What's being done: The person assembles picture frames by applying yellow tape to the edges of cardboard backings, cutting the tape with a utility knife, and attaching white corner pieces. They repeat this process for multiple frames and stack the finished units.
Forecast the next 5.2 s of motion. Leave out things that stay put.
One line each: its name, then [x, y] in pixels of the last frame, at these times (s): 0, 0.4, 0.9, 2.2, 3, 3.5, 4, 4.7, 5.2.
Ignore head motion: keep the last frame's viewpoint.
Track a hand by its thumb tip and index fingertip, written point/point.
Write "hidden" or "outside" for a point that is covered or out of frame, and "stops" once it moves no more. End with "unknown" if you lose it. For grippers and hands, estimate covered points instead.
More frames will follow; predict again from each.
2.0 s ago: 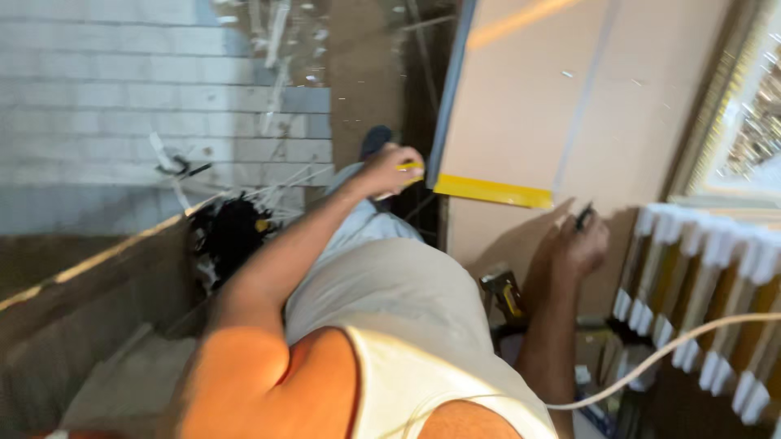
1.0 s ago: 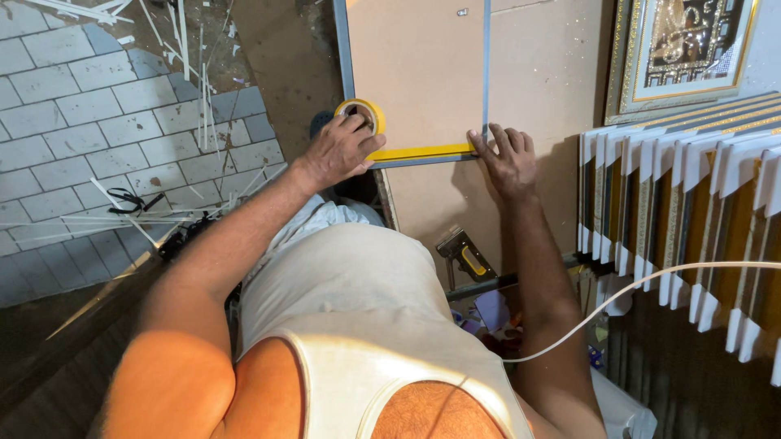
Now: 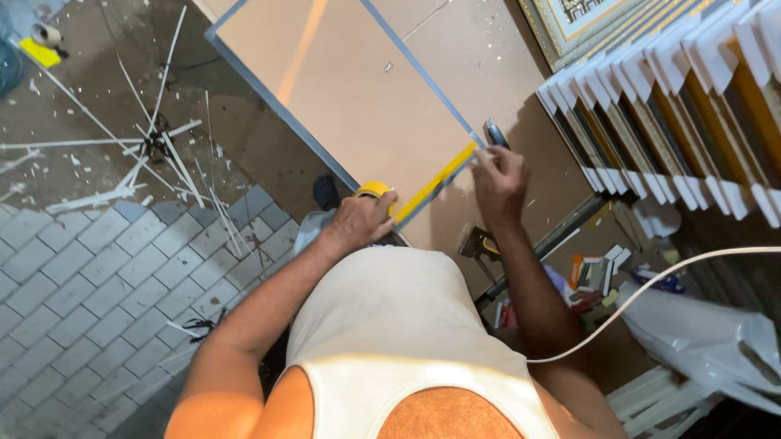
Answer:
roll of yellow tape: [375, 198] [401, 200] [314, 148] [190, 31] [194, 32] [197, 34] [204, 38] stops
black utility knife: [495, 135] [495, 135] [495, 135] [495, 135] [495, 135] [495, 135] [493, 135] [230, 56] [208, 62]
left hand: [394, 220]/[392, 192] [406, 213]/[416, 189] [313, 169]/[351, 138] [217, 48]/[210, 53] [214, 45]/[210, 47] [216, 47]/[210, 46] [221, 47]/[214, 40] [216, 42]/[223, 44] [214, 39]/[222, 43]
right hand: [474, 160]/[482, 152] [408, 203]/[421, 182] [369, 189]/[372, 191] [407, 228]/[410, 232] [196, 106]/[216, 46] [389, 227]/[434, 224] [497, 155]/[511, 135] [212, 58]/[237, 29] [178, 54]/[204, 26]

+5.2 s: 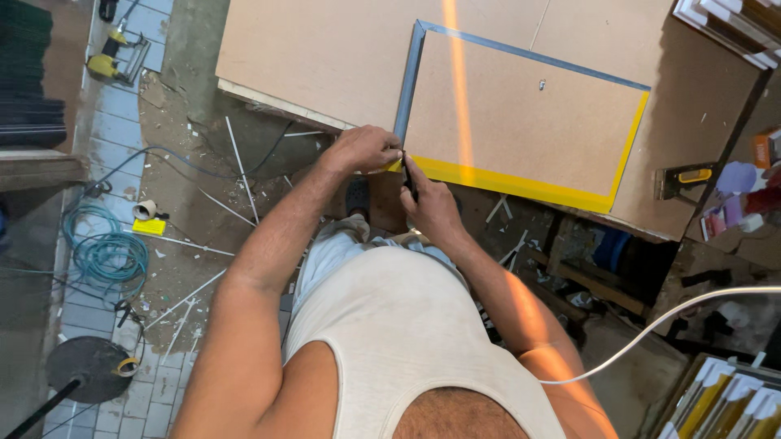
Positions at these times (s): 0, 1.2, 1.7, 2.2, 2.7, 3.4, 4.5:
roll of yellow tape: [388, 162] [409, 126] [421, 138] [415, 136] [373, 167] [389, 175] [386, 177]
black utility knife: [409, 178] [490, 103] stops
left hand: [399, 155]/[395, 152] [423, 174]/[431, 143] [432, 168]/[439, 152] [428, 167]/[439, 145] [384, 161]/[371, 150] [399, 169]/[392, 156] [396, 164]/[391, 169]
right hand: [403, 190]/[407, 154] [468, 176]/[463, 158] [624, 204]/[611, 191] [497, 182]/[491, 163] [417, 160]/[406, 146] [406, 140]/[400, 138] [431, 24]/[442, 27]

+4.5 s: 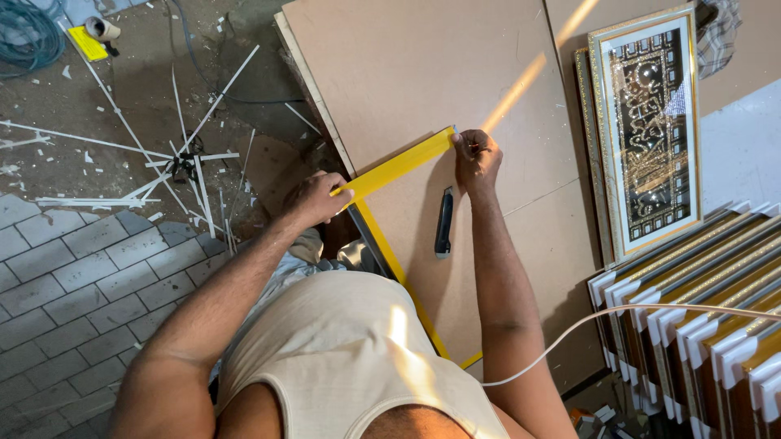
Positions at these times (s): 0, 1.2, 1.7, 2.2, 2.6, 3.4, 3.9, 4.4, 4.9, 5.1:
roll of yellow tape: [334, 195] [343, 197] [340, 203] [339, 201] [316, 178] [341, 181] [368, 194] [494, 285] [468, 176] [460, 176]
black utility knife: [444, 222] hidden [372, 222] [372, 226] [418, 225] [443, 242] stops
left hand: [349, 193]/[343, 194] [360, 195]/[348, 199] [358, 198]/[351, 195] [352, 199]/[347, 198] [333, 190]/[319, 164] [360, 192]/[347, 170] [379, 201]/[378, 184] [491, 301]/[506, 280] [470, 191]/[471, 180] [461, 188]/[464, 178]
right hand: [455, 133]/[459, 142] [408, 203]/[462, 175] [368, 233]/[371, 202] [369, 237]/[370, 206] [409, 221]/[413, 200] [416, 163]/[423, 150] [402, 224]/[420, 204] [497, 295]/[499, 299] [532, 327]/[530, 330] [536, 326]/[534, 330]

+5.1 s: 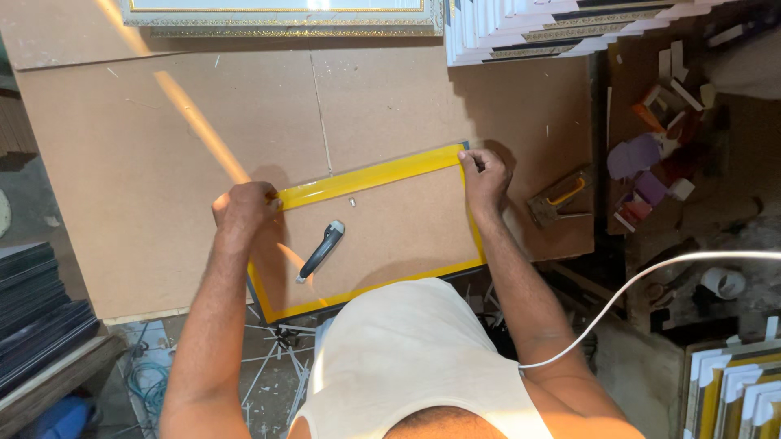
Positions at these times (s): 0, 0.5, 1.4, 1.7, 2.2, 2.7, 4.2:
picture frame with brown cardboard backing: [364, 232] [364, 232] [359, 239] [349, 237] stops
roll of yellow tape: [266, 201] [270, 200] [184, 217] [209, 214] [215, 210] [215, 212] [205, 211]
black utility knife: [321, 251] [321, 251] [321, 251] [321, 251] [321, 251] [321, 251] [260, 246]
left hand: [277, 204]/[272, 194] [278, 202]/[275, 195] [202, 221]/[205, 214] [217, 221]/[221, 217] [216, 217]/[225, 214] [217, 217]/[218, 219] [208, 206]/[203, 204]
right hand: [464, 155]/[468, 157] [444, 163]/[468, 139] [410, 191]/[461, 145] [405, 193]/[461, 146] [391, 182]/[445, 151] [200, 275]/[220, 210] [241, 266]/[249, 245]

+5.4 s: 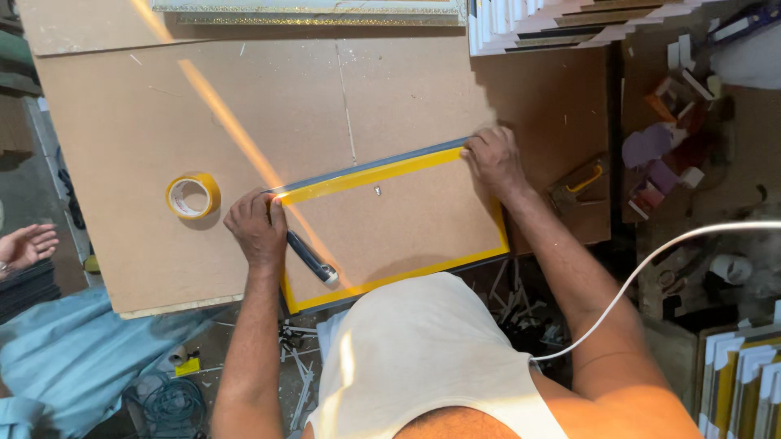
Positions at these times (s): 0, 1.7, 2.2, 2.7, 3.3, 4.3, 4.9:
picture frame with brown cardboard backing: [390, 226] [402, 233] [398, 236] [404, 263] [366, 256] [419, 241] [394, 255]
white paper corner piece: hidden [648, 141] hidden hidden [582, 120] [530, 137] [548, 178]
left hand: [278, 201]/[270, 197] [491, 257]/[464, 206] [418, 260]/[428, 232] [429, 240]/[438, 212] [520, 177]/[517, 158] [537, 163]/[541, 145] [538, 203]/[544, 181]
right hand: [462, 155]/[465, 146] [625, 159]/[648, 144] [576, 133]/[583, 122] [569, 98]/[564, 87] [598, 145]/[601, 134] [518, 147]/[525, 136] [531, 183]/[546, 167]

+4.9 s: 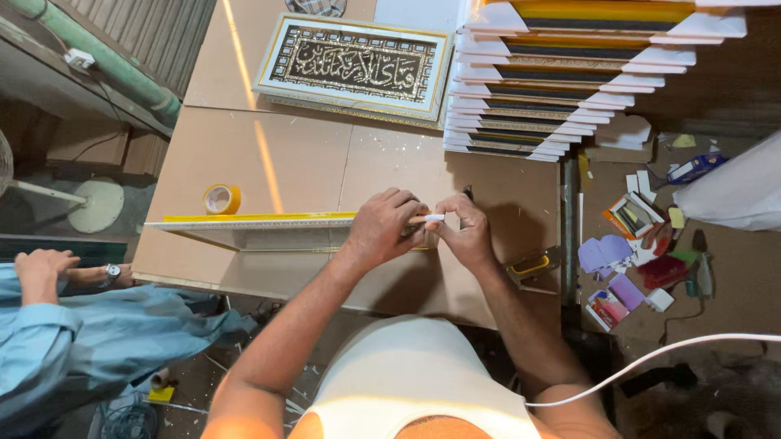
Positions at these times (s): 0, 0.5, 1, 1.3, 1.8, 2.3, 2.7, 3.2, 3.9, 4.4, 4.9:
picture frame with brown cardboard backing: [293, 229] [307, 273] [316, 283] [314, 284] [314, 286] [314, 278] [318, 279] [317, 279] [275, 296] [363, 256] [388, 232]
metal staple gun with yellow trim: [532, 267] [532, 267] [532, 267] [532, 267] [530, 276] [488, 287] [460, 279] [467, 280] [493, 272] stops
white paper corner piece: [434, 218] [419, 287] [425, 262] [426, 260] [427, 258] [432, 260] [433, 261] [433, 264] hidden hidden hidden
left hand: [421, 234]/[423, 214] [307, 312]/[313, 283] [413, 304]/[412, 259] [429, 279]/[427, 259] [430, 272]/[426, 255] [434, 274]/[429, 259] [435, 277]/[432, 260] [414, 276]/[407, 247] [266, 405]/[218, 361] [343, 265]/[320, 243] [356, 235]/[318, 228]
right hand: [426, 223]/[440, 214] [428, 289]/[433, 281] [439, 269]/[431, 267] [455, 286]/[441, 264] [517, 306]/[524, 268] [461, 285]/[478, 282] [442, 280]/[464, 280] [445, 284]/[470, 280] [412, 260]/[400, 242] [592, 273]/[610, 251] [589, 267]/[602, 253]

